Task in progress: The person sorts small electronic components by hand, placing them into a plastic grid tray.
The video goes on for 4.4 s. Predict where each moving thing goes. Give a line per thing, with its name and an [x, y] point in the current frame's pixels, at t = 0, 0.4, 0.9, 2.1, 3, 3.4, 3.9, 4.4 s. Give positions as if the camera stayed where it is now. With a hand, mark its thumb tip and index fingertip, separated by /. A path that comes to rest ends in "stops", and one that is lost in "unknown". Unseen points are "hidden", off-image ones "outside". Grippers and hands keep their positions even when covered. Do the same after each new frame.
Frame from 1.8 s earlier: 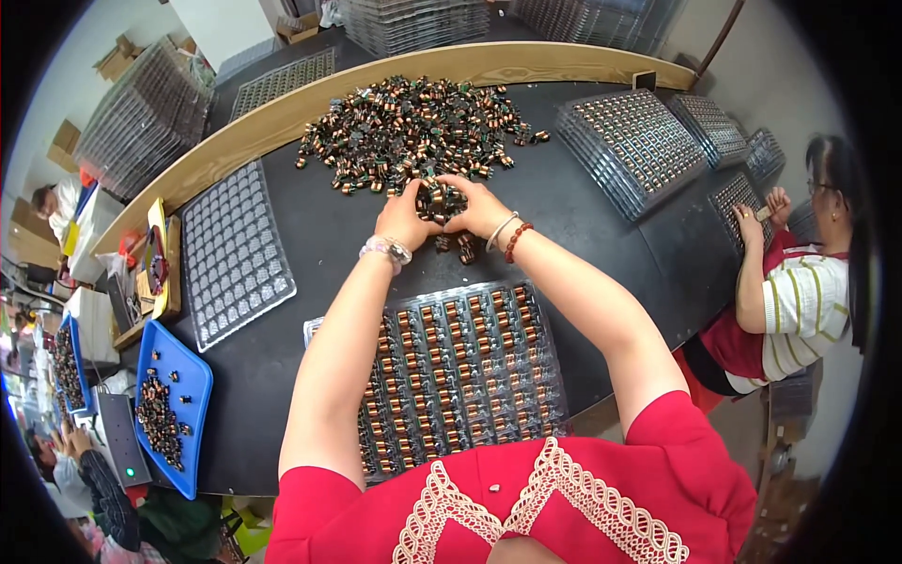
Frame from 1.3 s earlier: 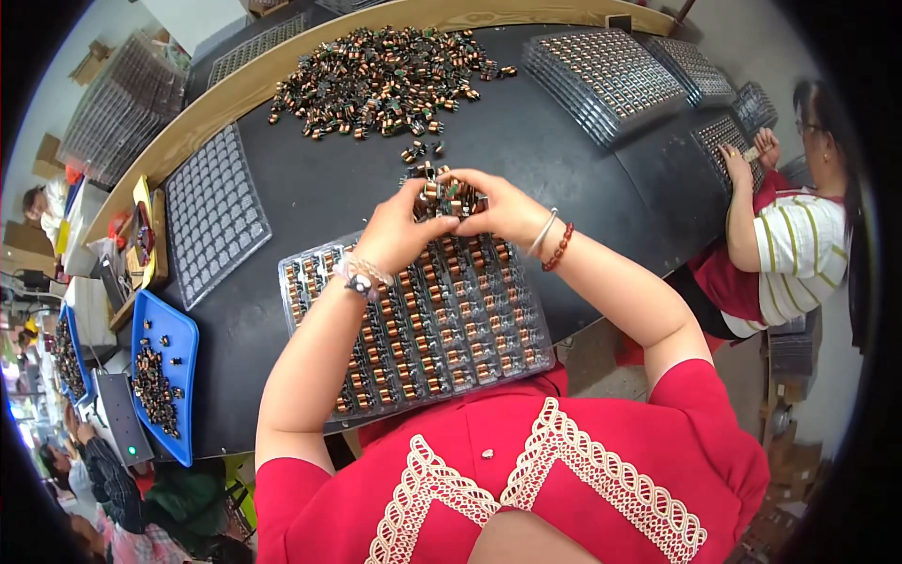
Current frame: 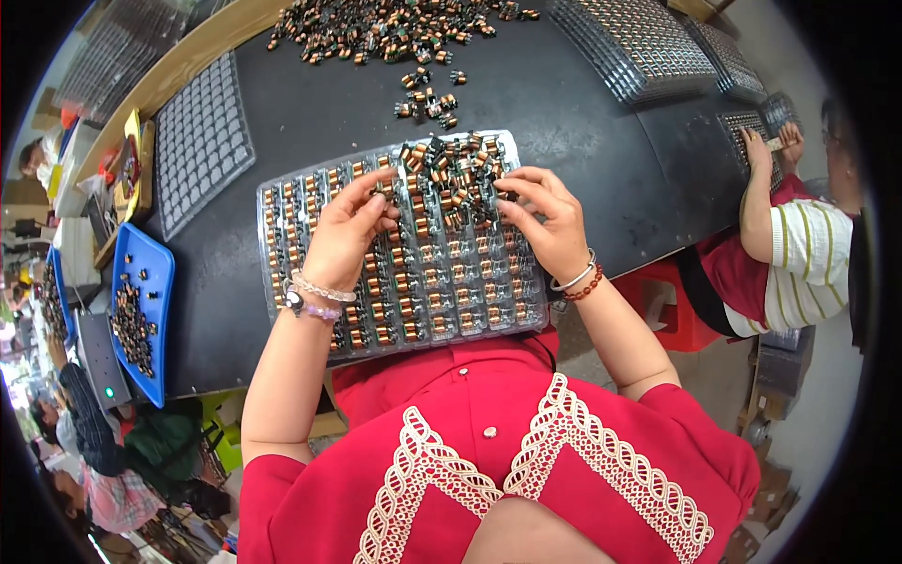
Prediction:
left hand: [381, 194]/[392, 178] [417, 251]/[415, 241] [415, 208]/[410, 196] [458, 207]/[467, 183] [469, 242]/[454, 221] [467, 246]/[450, 225] [461, 244]/[450, 222] [468, 249]/[453, 225]

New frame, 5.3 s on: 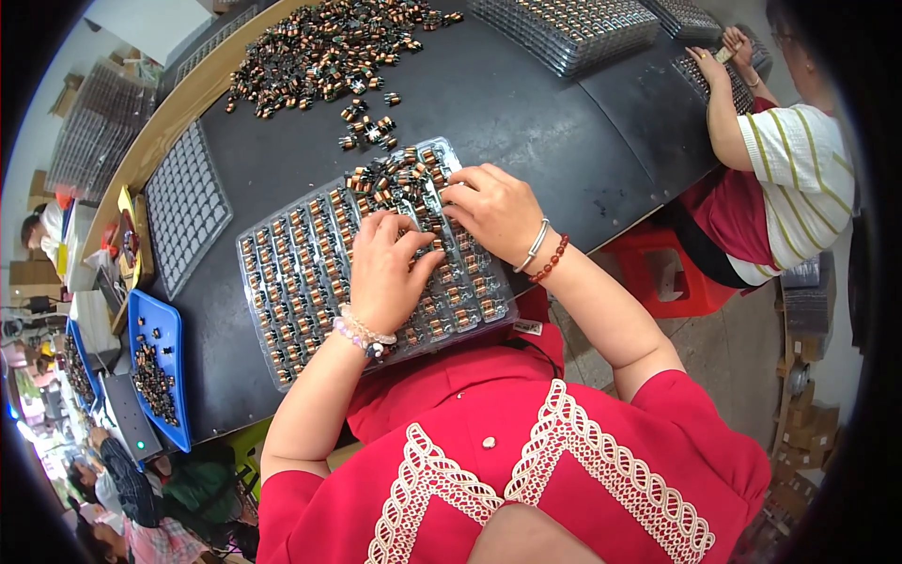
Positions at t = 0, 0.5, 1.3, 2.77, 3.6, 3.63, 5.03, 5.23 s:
left hand: [433, 256]/[424, 240] [430, 245]/[423, 237] [437, 263]/[429, 244] [392, 208]/[395, 189] [370, 215]/[362, 193] [369, 216]/[362, 192] [406, 238]/[398, 221] [403, 243]/[398, 223]
right hand: [452, 211]/[449, 197] [474, 204]/[468, 195] [474, 242]/[465, 231] [425, 181]/[416, 166] [436, 228]/[435, 220] [436, 228]/[435, 221] [441, 216]/[434, 196] [444, 218]/[437, 202]

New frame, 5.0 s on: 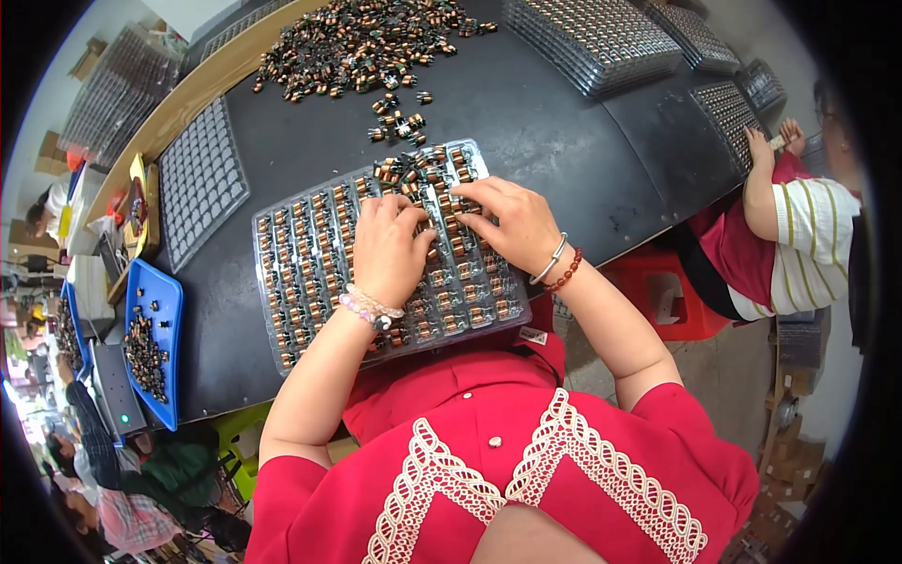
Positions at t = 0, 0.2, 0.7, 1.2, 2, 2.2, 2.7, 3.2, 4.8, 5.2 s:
left hand: [429, 234]/[422, 216] [425, 238]/[423, 217] [425, 249]/[425, 240] [422, 255]/[432, 235] [422, 253]/[425, 237] [429, 263]/[435, 248] [428, 258]/[434, 248] [416, 232]/[423, 223] [375, 174]/[379, 160] [435, 249]/[435, 237]
right hand: [466, 216]/[462, 195] [469, 218]/[465, 201] [483, 243]/[481, 232] [482, 247]/[481, 234] [483, 247]/[482, 234] [492, 247]/[491, 234] [507, 257]/[505, 244] [504, 268]/[499, 258] [494, 243]/[482, 231] [498, 240]/[493, 229]

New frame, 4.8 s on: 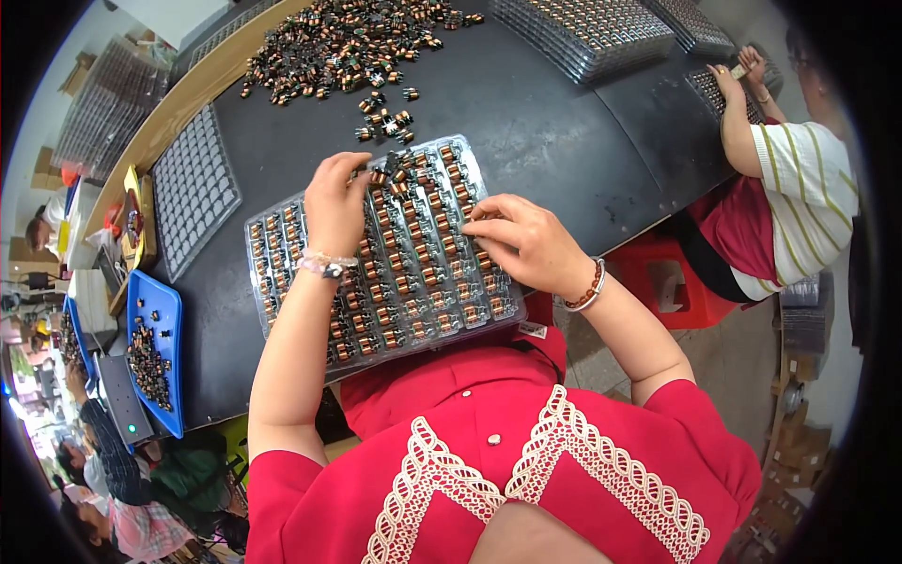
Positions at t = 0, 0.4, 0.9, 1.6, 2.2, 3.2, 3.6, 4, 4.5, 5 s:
left hand: [365, 174]/[368, 160] [427, 248]/[426, 236] [434, 235]/[427, 220] [395, 200]/[393, 185] [392, 285]/[387, 274] [403, 275]/[396, 272] [376, 180]/[366, 167] [409, 253]/[406, 245] [431, 287]/[429, 283] [405, 177]/[403, 151]
right hand: [487, 239]/[474, 228] [491, 236]/[485, 225] [493, 246]/[489, 237] [506, 289]/[501, 283] [439, 184]/[429, 162] [457, 260]/[448, 240] [457, 247]/[451, 231] [467, 254]/[460, 239] [472, 302]/[471, 284] [475, 304]/[479, 294]

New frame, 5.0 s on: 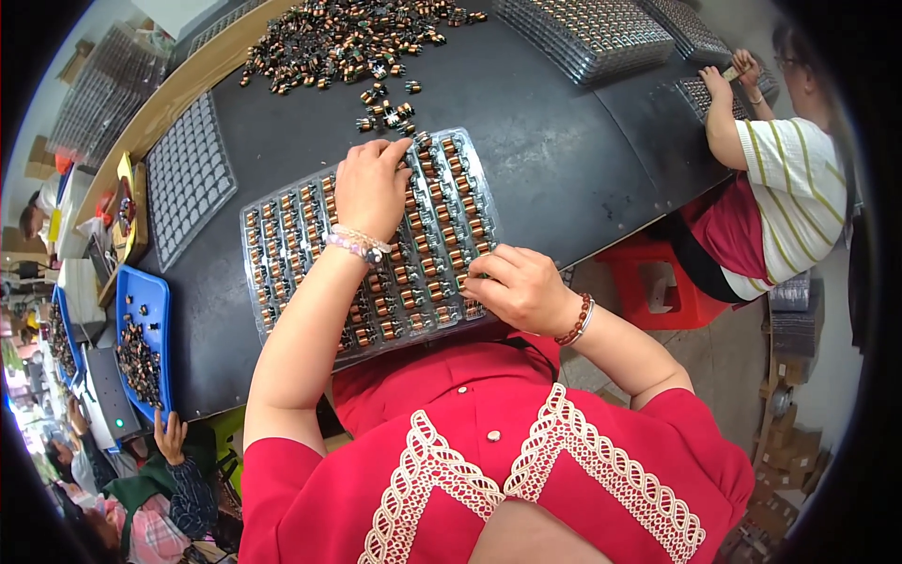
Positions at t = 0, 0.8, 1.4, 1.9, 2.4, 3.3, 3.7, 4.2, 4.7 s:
left hand: [404, 169]/[403, 143] [386, 244]/[381, 226] [412, 319]/[408, 312] [387, 201]/[387, 181] [438, 311]/[434, 298] [441, 309]/[435, 304] [444, 296]/[437, 290] [423, 153]/[418, 134] [405, 144]/[407, 132]
right hand: [474, 297]/[478, 286] [442, 177]/[442, 169] [434, 169]/[430, 158] [454, 227]/[451, 214] [469, 245]/[457, 235] [456, 222]/[447, 203] [453, 212]/[455, 200] [447, 176]/[457, 174] [468, 204]/[461, 190]

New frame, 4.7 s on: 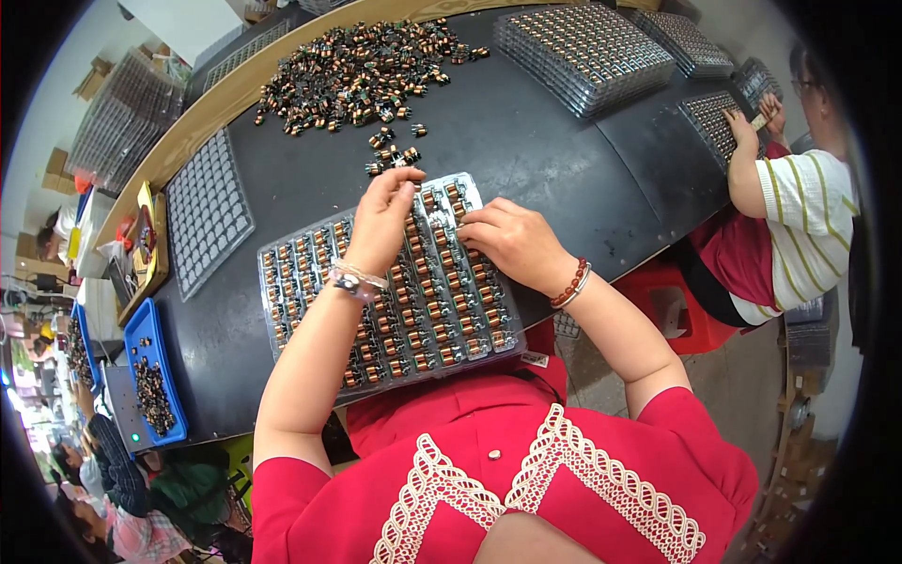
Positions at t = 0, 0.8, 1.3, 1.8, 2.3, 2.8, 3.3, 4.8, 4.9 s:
clear plastic grid tray of copper coils: [390, 289] [390, 289] [390, 289] [390, 289] [390, 289] [390, 289] [382, 294] [350, 298] [350, 298]
small copper coil component: [416, 185] [364, 190] [355, 219] hidden hidden hidden hidden hidden hidden
left hand: [413, 189]/[416, 177] [353, 184]/[362, 169] [356, 231]/[354, 201] [474, 349]/[474, 340] [472, 339]/[467, 336] [470, 352]/[469, 343] [317, 364]/[281, 339] [234, 255]/[231, 253] [233, 256]/[229, 254]
right hand: [474, 247]/[467, 234] [451, 214]/[442, 211] [423, 148]/[419, 145] [516, 326]/[503, 315] [524, 342]/[509, 336] [519, 341]/[506, 333] [528, 348]/[525, 305] [266, 276]/[247, 269] [266, 277]/[245, 270]

